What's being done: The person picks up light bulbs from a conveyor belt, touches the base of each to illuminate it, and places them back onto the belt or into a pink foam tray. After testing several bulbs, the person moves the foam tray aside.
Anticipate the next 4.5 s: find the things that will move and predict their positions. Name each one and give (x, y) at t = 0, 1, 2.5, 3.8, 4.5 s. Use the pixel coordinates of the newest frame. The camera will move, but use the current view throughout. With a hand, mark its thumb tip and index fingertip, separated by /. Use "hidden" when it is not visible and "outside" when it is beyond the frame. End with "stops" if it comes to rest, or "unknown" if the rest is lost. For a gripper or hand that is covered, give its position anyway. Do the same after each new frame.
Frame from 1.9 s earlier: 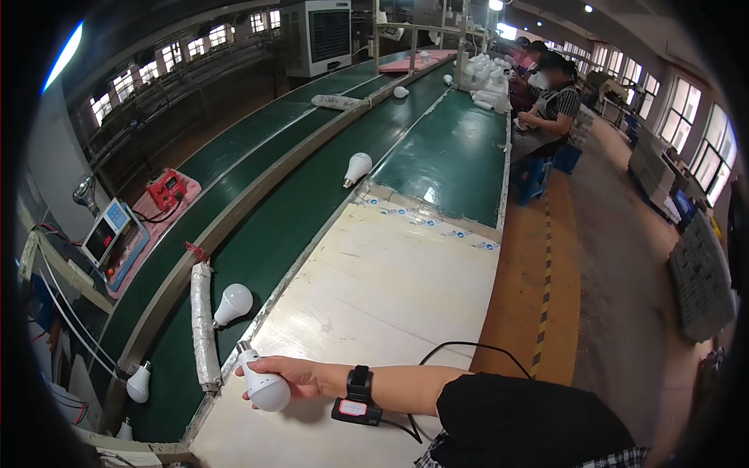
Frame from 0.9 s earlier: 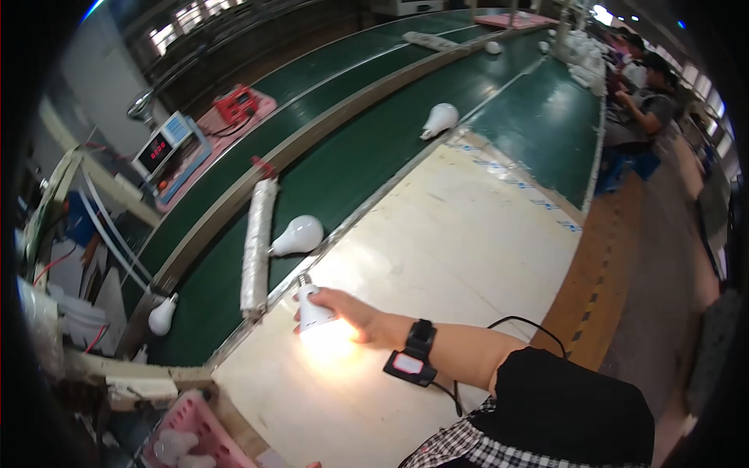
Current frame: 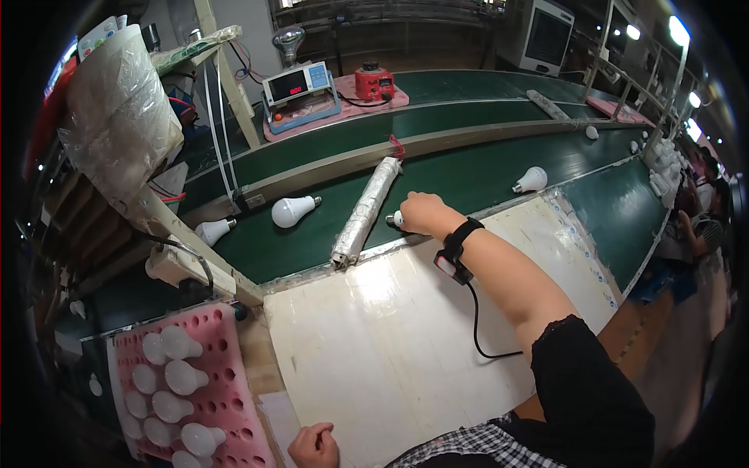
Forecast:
white light bulb: (399, 219) (420, 277) (224, 244) stops
white light bulb: (531, 180) (531, 180) (434, 238) (372, 294) (275, 233)
left hand: (323, 433)/(329, 429) (325, 430)/(328, 424) (324, 432)/(328, 427) (322, 432)/(325, 427) (356, 400)/(363, 392)
right hand: (405, 224)/(408, 216) (417, 264)/(396, 262) (434, 225)/(429, 222) (376, 262)/(364, 267) (536, 300)/(538, 283)

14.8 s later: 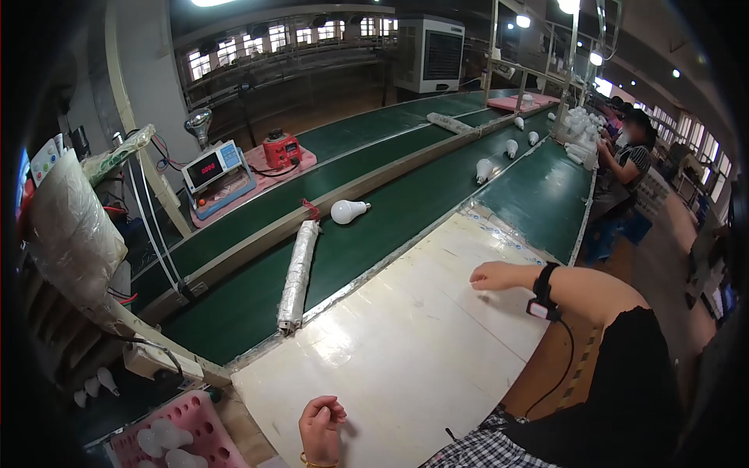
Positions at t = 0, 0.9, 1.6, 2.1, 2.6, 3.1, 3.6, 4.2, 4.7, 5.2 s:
white light bulb: (348, 211) (331, 224) hidden hidden hidden (323, 333) (332, 334) (340, 319) (336, 319) (275, 287)
left hand: (327, 410)/(334, 399) (332, 409)/(337, 401) outside outside outside (309, 361)/(291, 344) (333, 349)/(316, 332) (308, 345)/(313, 339) stops
right hand: (473, 287)/(469, 278) (320, 221)/(330, 210) (449, 50)/(381, 0) (606, 24)/(591, 2) (260, 180)/(238, 114) (330, 360)/(324, 320) (332, 334)/(315, 321) (337, 306)/(324, 308) (334, 304)/(323, 307) (302, 269)/(294, 270)

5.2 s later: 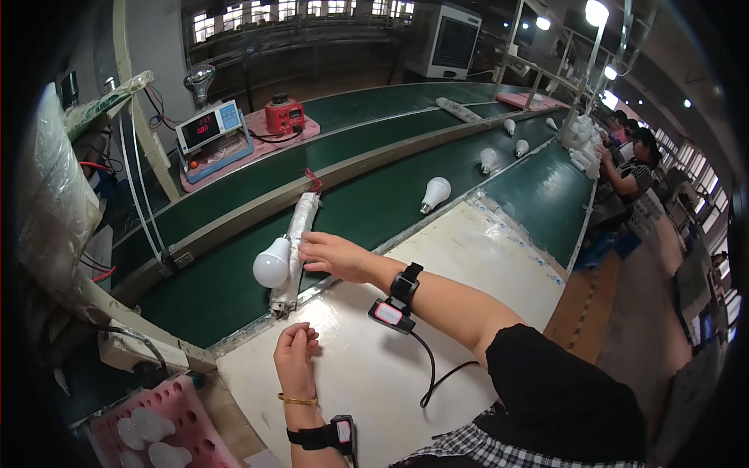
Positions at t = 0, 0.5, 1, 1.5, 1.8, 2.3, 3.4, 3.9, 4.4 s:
white light bulb: (273, 264) (207, 286) stops
white light bulb: (435, 193) (418, 207) (355, 311) (371, 322) (373, 319) (375, 315) (206, 266) stops
white light bulb: (488, 159) (488, 159) (488, 159) (488, 159) (488, 159) (488, 159) (451, 185) (400, 215) (364, 316)
left hand: (300, 331)/(306, 326) (307, 331)/(313, 326) (312, 332)/(318, 327) (312, 331)/(318, 327) (315, 332)/(319, 326) (315, 333)/(320, 328) (313, 339)/(318, 333) (311, 335)/(317, 330) (313, 332)/(320, 326)
right hand: (304, 246)/(293, 247) (426, 206)/(420, 200) (348, 308)/(341, 291) (360, 319)/(345, 304) (362, 316)/(348, 302) (360, 310)/(346, 298) (455, 179)/(444, 171) (400, 210)/(398, 201) (363, 292)/(342, 297)

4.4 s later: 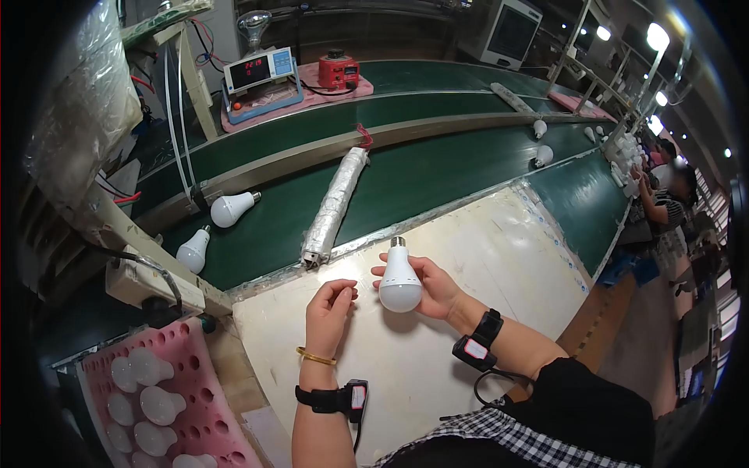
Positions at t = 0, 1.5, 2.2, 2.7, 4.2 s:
white light bulb: (399, 281) (392, 295) (279, 187) stops
white light bulb: (543, 156) (543, 156) (543, 156) (527, 154) (364, 319)
right hand: (406, 256)/(381, 257) (383, 299)/(380, 279) (381, 190)/(375, 177) (522, 170)/(516, 160) (379, 298)/(365, 277)

